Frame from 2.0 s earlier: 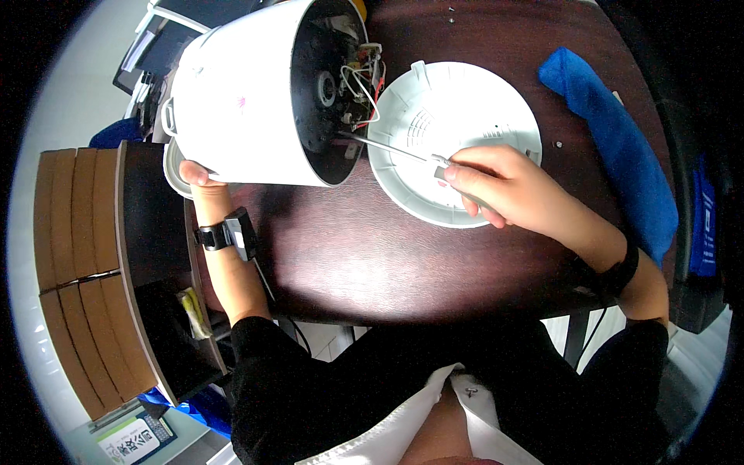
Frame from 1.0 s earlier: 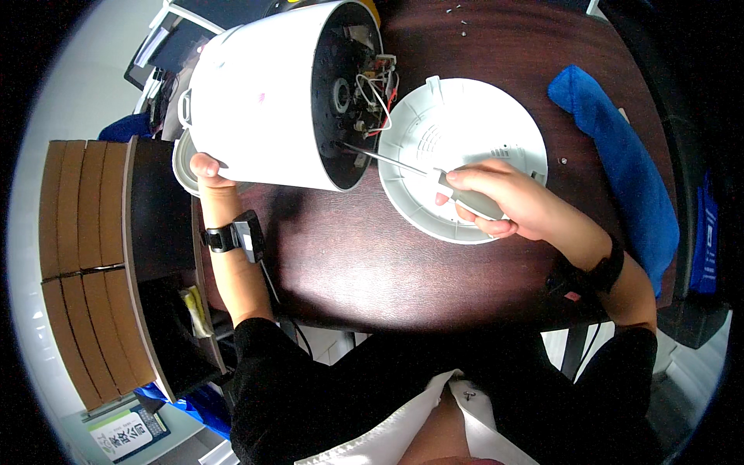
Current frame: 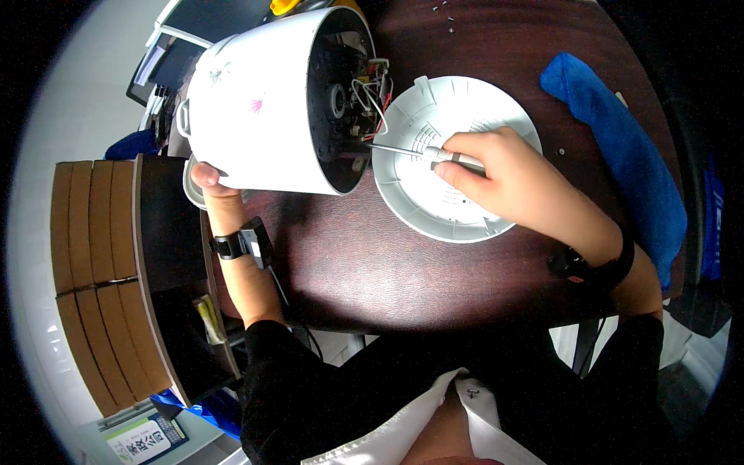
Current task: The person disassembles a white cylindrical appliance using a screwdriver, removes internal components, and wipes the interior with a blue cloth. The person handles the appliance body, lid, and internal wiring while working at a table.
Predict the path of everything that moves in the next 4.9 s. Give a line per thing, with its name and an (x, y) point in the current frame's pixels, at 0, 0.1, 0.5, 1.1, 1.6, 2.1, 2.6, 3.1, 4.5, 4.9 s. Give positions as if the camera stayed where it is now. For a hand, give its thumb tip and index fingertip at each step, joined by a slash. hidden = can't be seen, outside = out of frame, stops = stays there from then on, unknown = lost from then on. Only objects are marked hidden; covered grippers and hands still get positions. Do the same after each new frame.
grey and white screwdriver: (428, 155) (428, 155) (426, 168) (421, 175) (420, 162) (421, 166) (422, 137) (420, 158) (435, 162) (436, 158)
left hand: (206, 182)/(224, 118) (205, 182)/(224, 116) (205, 186)/(223, 118) (203, 183)/(222, 116) (202, 159)/(218, 118) (201, 161)/(222, 112) (198, 160)/(213, 117) (198, 162)/(211, 119) (207, 168)/(226, 111) (205, 177)/(227, 112)
right hand: (440, 169)/(452, 170) (442, 168)/(449, 178) (448, 168)/(443, 194) (438, 175)/(432, 198) (432, 165)/(434, 182) (435, 163)/(434, 194) (437, 149)/(451, 139) (435, 153)/(438, 182) (455, 153)/(450, 198) (451, 148)/(448, 193)

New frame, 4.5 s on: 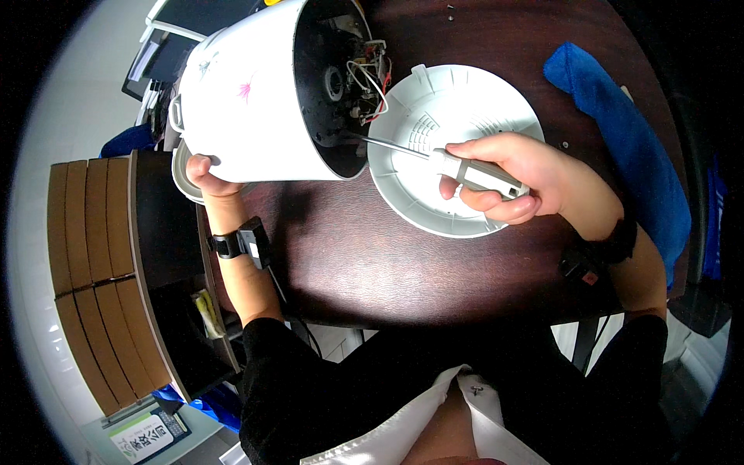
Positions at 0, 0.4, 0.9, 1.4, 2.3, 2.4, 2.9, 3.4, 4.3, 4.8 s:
grey and white screwdriver: (434, 158) (435, 154) (436, 154) (436, 159) (433, 144) (434, 141) (436, 159) (437, 162) (440, 151) (440, 159)
right hand: (455, 149)/(449, 196) (451, 144)/(448, 191) (447, 147)/(455, 180) (452, 149)/(451, 193) (445, 150)/(453, 153) (451, 151)/(461, 148) (447, 147)/(445, 191) (452, 150)/(449, 195) (451, 141)/(453, 182) (455, 146)/(454, 192)

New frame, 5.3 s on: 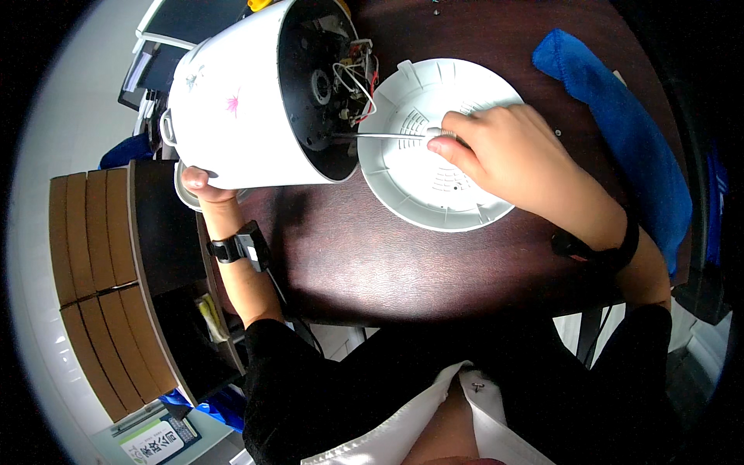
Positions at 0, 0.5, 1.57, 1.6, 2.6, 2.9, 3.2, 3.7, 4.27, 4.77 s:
white rice cooker body: (264, 95) (267, 102) (288, 96) (287, 95) (280, 98) (278, 98) (282, 98) (274, 93) stops
grey and white screwdriver: (423, 137) (458, 139) hidden hidden hidden hidden hidden hidden (472, 144) (472, 144)
left hand: (195, 187)/(211, 119) (200, 189)/(218, 124) (230, 150)/(253, 136) (230, 149)/(252, 137) (231, 149)/(261, 126) (232, 149)/(260, 128) (232, 150)/(256, 134) (216, 165)/(238, 110) (204, 174)/(225, 114) (204, 176)/(224, 116)
right hand: (435, 149)/(462, 142) (478, 150)/(496, 135) (356, 139)/(345, 151) (358, 140)/(348, 152) (337, 117)/(332, 130) (334, 118)/(329, 135) (341, 116)/(337, 137) (353, 143)/(347, 151) (350, 146)/(354, 144) (351, 146)/(353, 144)

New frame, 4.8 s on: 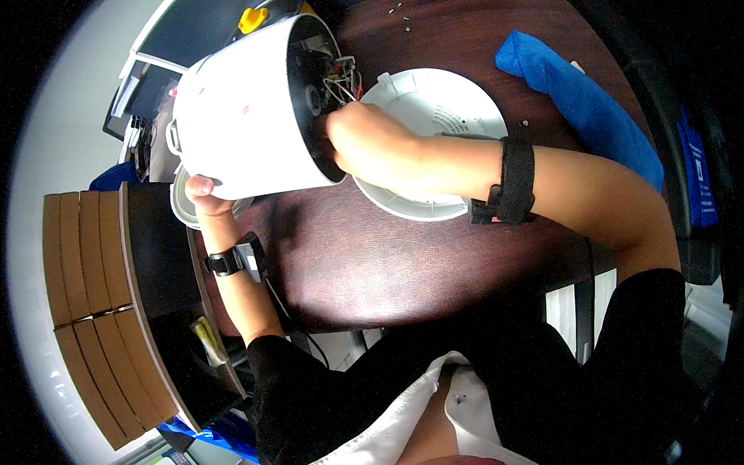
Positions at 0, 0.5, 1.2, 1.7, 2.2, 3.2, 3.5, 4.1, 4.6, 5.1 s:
left hand: (200, 189)/(217, 131) (205, 190)/(223, 130) (211, 188)/(228, 130) (213, 186)/(230, 129) (214, 186)/(233, 133) (215, 186)/(236, 132) (217, 181)/(239, 127) (213, 186)/(231, 135) (196, 190)/(212, 143) (196, 179)/(210, 147)
right hand: (341, 151)/(342, 150) (347, 153)/(348, 154) (345, 148)/(344, 143) (351, 143)/(352, 139) (347, 138)/(346, 135) (353, 145)/(357, 143) (360, 146)/(364, 142) (531, 99)/(540, 102) (535, 114)/(539, 119) (512, 129)/(514, 123)

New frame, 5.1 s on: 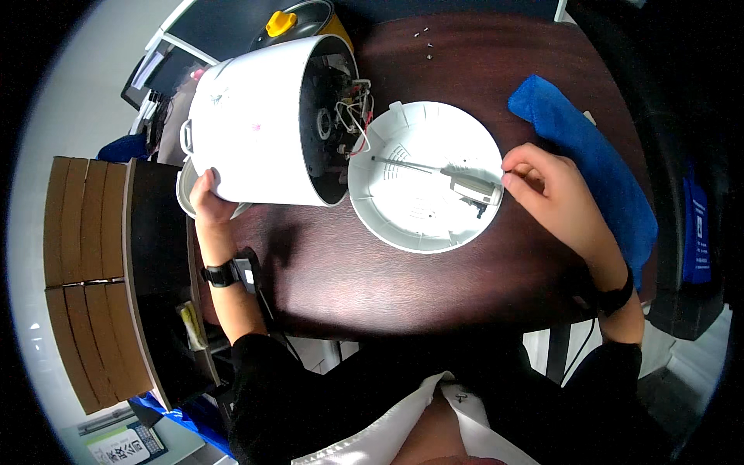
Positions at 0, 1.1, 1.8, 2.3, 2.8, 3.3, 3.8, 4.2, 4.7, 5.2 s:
white rice cooker body: (272, 123) (268, 137) (270, 135) (274, 133) (273, 134) (273, 135) (270, 143) (262, 143) stops
round white plastic base cover: (425, 177) (425, 177) (425, 177) (425, 177) (438, 151) (456, 98) (462, 105) stops
blue cloth: (595, 160) (574, 151) (533, 158) (393, 272) (445, 237) (476, 183) (379, 260) (342, 229) (312, 244) (339, 270)
left hand: (200, 179)/(218, 147) (177, 160)/(200, 144) (181, 159)/(207, 141) (184, 162)/(212, 142) (182, 164)/(207, 145) (182, 166)/(207, 145) (194, 193)/(216, 163) (178, 193)/(201, 146) (178, 185)/(201, 135) (180, 189)/(205, 137)
right hand: (509, 178)/(512, 172) (565, 137)/(564, 93) (548, 57)/(545, 21) (407, 233)/(402, 200) (458, 176)/(452, 157) (478, 109)/(473, 99) (381, 198)/(383, 178) (333, 142)/(349, 127) (286, 185)/(293, 146) (322, 208)/(320, 181)

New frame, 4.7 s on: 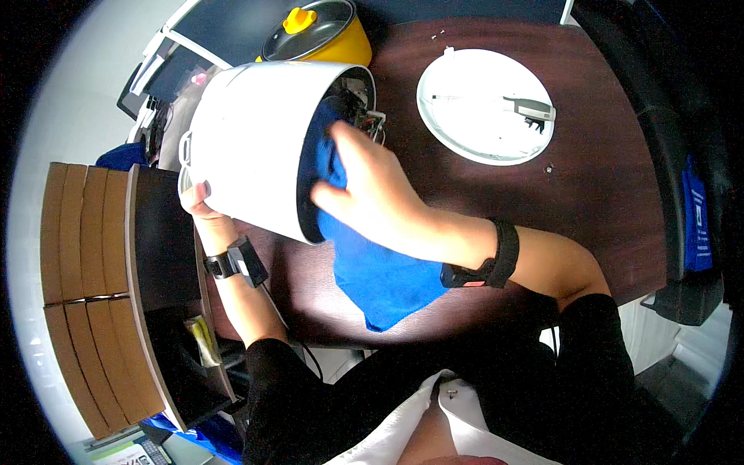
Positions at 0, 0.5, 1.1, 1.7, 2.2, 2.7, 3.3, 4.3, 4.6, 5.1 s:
blue cloth: (372, 244) (407, 264) (419, 225) (414, 281) (386, 225) (372, 285) (385, 267) (360, 285) (373, 234) (409, 191)
left hand: (192, 187)/(215, 135) (193, 192)/(220, 137) (197, 193)/(222, 132) (205, 199)/(225, 133) (204, 196)/(225, 134) (206, 195)/(226, 139) (206, 194)/(230, 142) (207, 191)/(228, 142) (209, 188)/(234, 138) (209, 185)/(236, 141)
right hand: (322, 185)/(330, 144) (366, 208)/(362, 181) (352, 132)/(364, 127) (332, 245)/(334, 229) (338, 121)/(353, 93) (326, 244)/(326, 222) (356, 226)/(369, 215) (328, 222)/(351, 224) (370, 126)/(371, 134) (373, 84)/(368, 96)

